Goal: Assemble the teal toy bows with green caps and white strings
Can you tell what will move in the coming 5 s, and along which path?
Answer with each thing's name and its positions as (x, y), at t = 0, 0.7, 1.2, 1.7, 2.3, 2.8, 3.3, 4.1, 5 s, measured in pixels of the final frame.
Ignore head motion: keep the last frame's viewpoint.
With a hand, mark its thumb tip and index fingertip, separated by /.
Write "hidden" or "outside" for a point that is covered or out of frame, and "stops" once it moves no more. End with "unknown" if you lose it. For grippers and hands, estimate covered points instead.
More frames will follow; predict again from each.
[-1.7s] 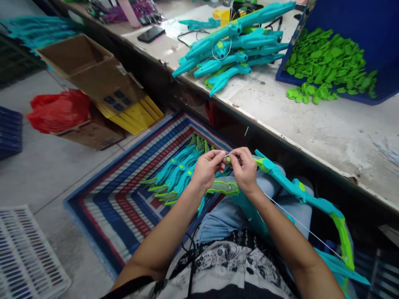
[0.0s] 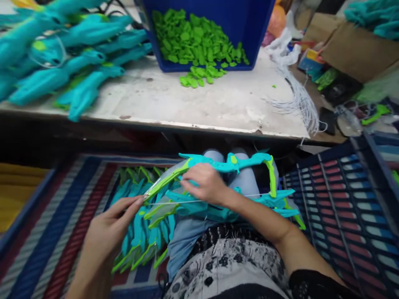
teal toy bow with green limbs: (233, 163) (224, 171) (209, 178) (203, 184) (195, 196) (110, 188) (112, 199) (167, 210) (172, 209)
teal toy bow with green limbs: (221, 208) (221, 208) (221, 208) (221, 208) (221, 208) (221, 208) (221, 208) (221, 208) (239, 205)
white bow string: (199, 201) (235, 210) (241, 212) (243, 215) (233, 222) (145, 209) (90, 177) (133, 227) (151, 208)
left hand: (141, 200)/(142, 199) (266, 168)/(266, 152) (265, 145)/(265, 139) (272, 148)/(267, 146) (268, 171)/(265, 164) (187, 171)/(197, 157) (96, 218)/(97, 210) (159, 213)/(155, 213) (169, 195)/(166, 194)
right hand: (186, 177)/(188, 177) (278, 165)/(277, 158) (280, 162)/(272, 143) (290, 167)/(273, 147) (288, 178)/(266, 160) (225, 154)/(204, 134) (170, 160)/(153, 167) (206, 169)/(202, 166) (224, 206)/(224, 192)

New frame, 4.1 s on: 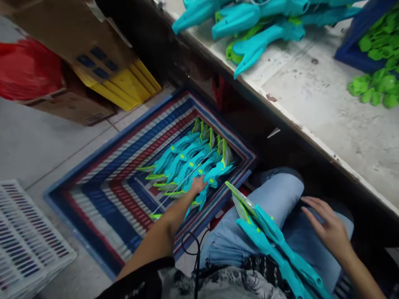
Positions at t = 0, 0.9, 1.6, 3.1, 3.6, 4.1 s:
teal toy bow with green limbs: (209, 179) (211, 181) (232, 207) hidden hidden hidden
teal toy bow with green limbs: (284, 248) (299, 268) (297, 210) (305, 208) (306, 207) (318, 216)
teal toy bow with green limbs: (277, 262) (287, 276) (280, 258) (288, 252) stops
white bow string: (187, 177) (203, 171) hidden hidden hidden hidden
small green cap: hidden hidden hidden (397, 157) (384, 189) (338, 219)
handful of green caps: (374, 90) (374, 90) (374, 90) (379, 145) stops
left hand: (207, 181)/(204, 178) (220, 172)/(217, 167) (288, 271)/(280, 252) (303, 216)/(313, 204) (312, 212)/(315, 197) (339, 223)/(329, 216)
right hand: (303, 211)/(299, 201) (310, 281)/(301, 246) (320, 213)/(316, 197) outside/(390, 151) (392, 191)/(389, 184) (351, 229)/(350, 219)

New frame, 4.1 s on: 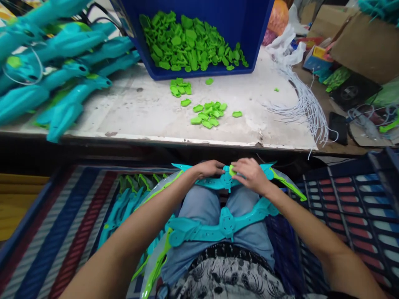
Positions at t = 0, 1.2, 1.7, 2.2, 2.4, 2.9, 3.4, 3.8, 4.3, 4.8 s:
teal toy bow with green limbs: (226, 223) (226, 223) (229, 221) (230, 220) (230, 218) (229, 221) (228, 218) (231, 219) (226, 233) (227, 218)
small green cap: (237, 115) (235, 114) (242, 134) (240, 135) (239, 151) (230, 219) (230, 220) (231, 211) hidden hidden
left hand: (229, 175)/(229, 174) (228, 168)/(229, 162) (229, 220)/(224, 218) (235, 219)/(228, 216) (234, 215)/(230, 217) (234, 214)/(228, 218) (235, 215)/(226, 215) (235, 246)/(237, 212) (215, 248)/(228, 221) (229, 215)/(223, 216)
right hand: (231, 173)/(230, 167) (233, 121)/(230, 116) (243, 138)/(242, 138) (242, 137)/(243, 139) (237, 159)/(236, 154) (232, 226)/(228, 221) (228, 223)/(229, 204) (232, 151)/(228, 148) (236, 128)/(234, 122) (241, 137)/(234, 131)

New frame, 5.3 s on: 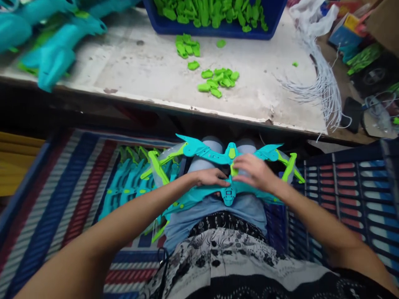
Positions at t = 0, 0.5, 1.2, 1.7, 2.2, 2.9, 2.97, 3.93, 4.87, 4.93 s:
teal toy bow with green limbs: (228, 191) (229, 191) (227, 189) (234, 192) (230, 198) (233, 190) (233, 190) (213, 202) (219, 204) (215, 205)
small green cap: (233, 169) (228, 197) (227, 198) hidden hidden hidden hidden hidden (221, 210) (217, 212)
left hand: (234, 187)/(227, 189) (231, 191)/(227, 190) (232, 196)/(226, 189) (169, 206)/(162, 194) (126, 210)/(118, 207) (103, 185)/(109, 184) (102, 185)/(107, 185) (107, 204)/(101, 220) unknown
right hand: (234, 176)/(232, 168) (229, 199)/(225, 195) (225, 200)/(230, 182) (230, 197)/(231, 182) (232, 202)/(228, 188) (177, 228)/(172, 196) (175, 227)/(171, 194) (208, 213)/(212, 202) (299, 185)/(299, 187) (294, 184)/(296, 185)

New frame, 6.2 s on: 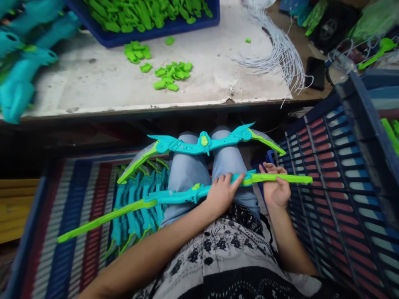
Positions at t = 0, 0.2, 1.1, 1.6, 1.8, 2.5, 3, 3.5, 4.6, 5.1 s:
white bow string: hidden hidden hidden hidden hidden hidden hidden hidden (278, 91) (278, 121)
small green cap: hidden hidden hidden hidden (170, 85) (204, 93) (204, 140) (207, 147) hidden hidden
left hand: (232, 186)/(243, 173) (222, 198)/(227, 181) (187, 159)/(186, 141) (200, 150)/(202, 142) (201, 147)/(202, 144) (208, 143)/(208, 138) (205, 138)/(210, 140) (208, 141)/(209, 140) (198, 153)/(208, 147) (224, 161)/(227, 155)
right hand: (277, 178)/(279, 171) (277, 191)/(278, 183) (204, 132)/(202, 130) (184, 98)/(183, 96) (171, 88)/(171, 83) (202, 93)/(202, 91) (204, 143)/(202, 142) (206, 148)/(207, 143) (267, 96)/(268, 97) (272, 140)/(276, 140)

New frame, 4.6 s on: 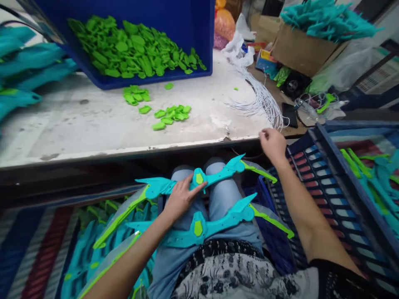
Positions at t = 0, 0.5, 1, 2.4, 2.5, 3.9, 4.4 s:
teal toy bow with green limbs: (199, 180) (196, 182) (196, 182) (195, 181) (194, 182) (188, 179) (188, 181)
white bow string: (267, 133) (269, 156) (285, 155) (263, 156) (261, 155) (239, 181) (254, 182)
small green cap: (199, 178) (196, 179) (196, 179) (195, 179) (194, 180) (188, 178) (188, 180)
left hand: (196, 190)/(205, 182) (225, 198)/(227, 190) (257, 192)/(260, 190) (270, 189)/(272, 190) (268, 189)/(271, 191) (192, 191)/(191, 192) (197, 191)/(196, 193)
right hand: (259, 137)/(258, 136) (267, 173)/(269, 172) (281, 181)/(281, 183) (275, 185)/(272, 187) (271, 185)/(270, 183) (268, 166)/(266, 166) (287, 153)/(284, 155)

